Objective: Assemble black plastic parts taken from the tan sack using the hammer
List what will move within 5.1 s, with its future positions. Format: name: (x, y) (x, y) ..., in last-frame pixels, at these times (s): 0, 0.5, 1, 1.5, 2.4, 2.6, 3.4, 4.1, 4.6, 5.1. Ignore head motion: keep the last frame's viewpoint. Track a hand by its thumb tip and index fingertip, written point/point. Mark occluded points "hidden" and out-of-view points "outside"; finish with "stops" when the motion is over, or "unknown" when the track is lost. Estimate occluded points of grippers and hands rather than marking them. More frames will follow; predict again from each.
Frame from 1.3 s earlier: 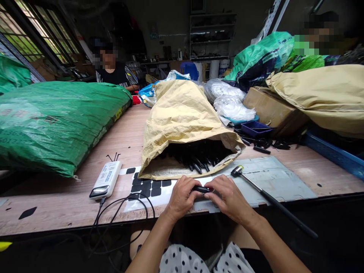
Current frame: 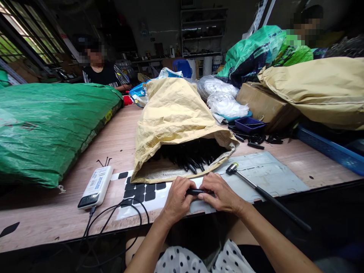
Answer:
left hand: (192, 192)/(195, 192) (198, 192)/(199, 187) (197, 191)/(200, 187) (197, 188)/(198, 186) (196, 188)/(196, 188) (198, 189)/(198, 188) (199, 191)/(197, 196) (199, 191)/(197, 195) (197, 190)/(198, 195) (199, 196)/(200, 192)
right hand: (200, 197)/(202, 194) (200, 195)/(201, 189) (202, 191)/(203, 188) (202, 188)/(206, 190) (202, 189)/(206, 191) (202, 193)/(207, 191) (202, 197)/(200, 194) (201, 197)/(201, 194) (199, 203)/(202, 194) (209, 202)/(201, 193)

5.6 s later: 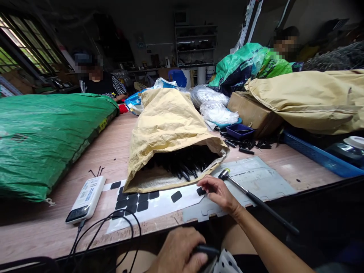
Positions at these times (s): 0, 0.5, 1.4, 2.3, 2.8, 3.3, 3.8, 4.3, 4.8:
black plastic part: hidden hidden (188, 187) (185, 195) (188, 195) stops
left hand: (206, 258)/(206, 251) (204, 259)/(206, 242) (190, 191)/(190, 186) (187, 198)/(188, 193) (191, 198)/(189, 194) (192, 199)/(191, 193) (191, 197)/(192, 190) (190, 197)/(190, 193) (191, 199)/(191, 195)
right hand: (210, 197)/(199, 187) (207, 196)/(199, 190) (206, 193)/(199, 190) (204, 193)/(197, 190) (194, 200)/(195, 196) (194, 196)/(195, 196) (194, 194)/(195, 195) (193, 194)/(196, 196) (194, 193)/(197, 198)

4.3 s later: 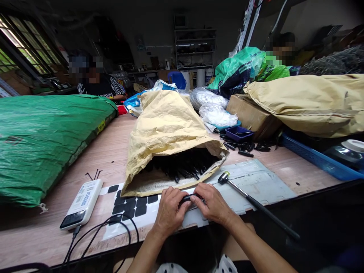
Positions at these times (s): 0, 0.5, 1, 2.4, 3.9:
small hammer with black grip: (257, 205) (257, 205) (257, 205) (257, 204) (228, 207)
right hand: (192, 198)/(196, 200) (193, 197)/(197, 202) (193, 197)/(197, 202) (226, 186)/(228, 177) (213, 194)/(209, 187)

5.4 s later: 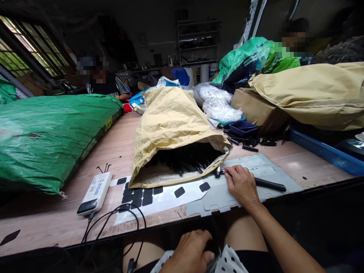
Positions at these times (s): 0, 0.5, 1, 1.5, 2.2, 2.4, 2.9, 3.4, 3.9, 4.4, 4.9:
small hammer with black grip: (251, 180) (252, 180) (252, 180) (252, 181) (221, 200) (229, 200) (253, 184) (247, 179) stops
black plastic part: hidden hidden (197, 188) (191, 190) (186, 192) (190, 191) (189, 186) (190, 187) (189, 190) (190, 190) (192, 192)
left hand: (212, 261)/(214, 242) (190, 171)/(193, 166) (199, 191)/(198, 189) (190, 194)/(191, 189) (191, 193)/(189, 192) (190, 194)/(191, 190) (189, 189)/(190, 187) (186, 183)/(190, 188) (185, 183)/(183, 198) (185, 184)/(188, 192) (187, 188)/(189, 193)
right hand: (227, 173)/(225, 169) (227, 173)/(225, 170) (228, 173)/(225, 170) (230, 174)/(228, 171) (207, 194)/(194, 186) (213, 193)/(200, 183) (230, 174)/(226, 170) (229, 176)/(223, 172) stops

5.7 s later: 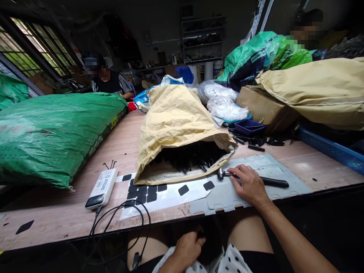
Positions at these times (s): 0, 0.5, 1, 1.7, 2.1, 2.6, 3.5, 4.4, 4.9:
small hammer with black grip: (254, 179) (254, 179) (254, 180) (245, 187) (227, 199) (248, 192) (255, 183) stops
black plastic part: hidden (186, 172) (194, 186) (195, 188) (189, 189) (194, 189) (196, 184) (194, 185) (194, 187)
left hand: (202, 242)/(204, 233) (191, 172)/(185, 177) (190, 191)/(188, 190) (196, 192)/(195, 188) (197, 191)/(194, 189) (193, 193)/(194, 187) (191, 182)/(191, 189) (190, 186)/(192, 183) (191, 190)/(194, 184)
right hand: (233, 177)/(228, 171) (233, 176)/(228, 171) (233, 176)/(228, 171) (226, 179)/(219, 170) (212, 193)/(199, 185) (227, 182)/(219, 171) (236, 180)/(230, 178) (236, 176)/(232, 173) (237, 176)/(233, 173)

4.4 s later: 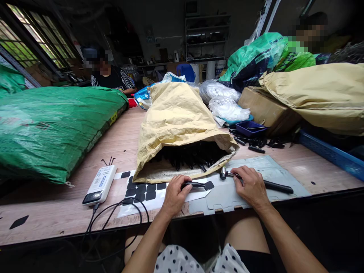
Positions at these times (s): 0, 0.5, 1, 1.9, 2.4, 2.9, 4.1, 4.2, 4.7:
small hammer with black grip: (257, 182) (257, 182) (257, 182) (257, 181) (256, 181) (256, 181) (237, 207) (243, 205) (260, 186)
black plastic part: (194, 184) (194, 186) (214, 242) hidden hidden hidden hidden hidden hidden
left hand: (190, 185)/(192, 182) (191, 189)/(194, 183) (210, 242)/(213, 241) (179, 166)/(176, 161) (192, 197)/(196, 181) (199, 192)/(198, 187) (197, 190)/(196, 188) (197, 190)/(195, 187) (190, 181)/(191, 193)
right hand: (236, 177)/(232, 173) (236, 176)/(233, 173) (236, 176)/(232, 173) (236, 176)/(232, 173) (236, 176)/(232, 173) (235, 176)/(231, 173) (217, 192)/(207, 183) (222, 189)/(213, 180) (236, 180)/(228, 173)

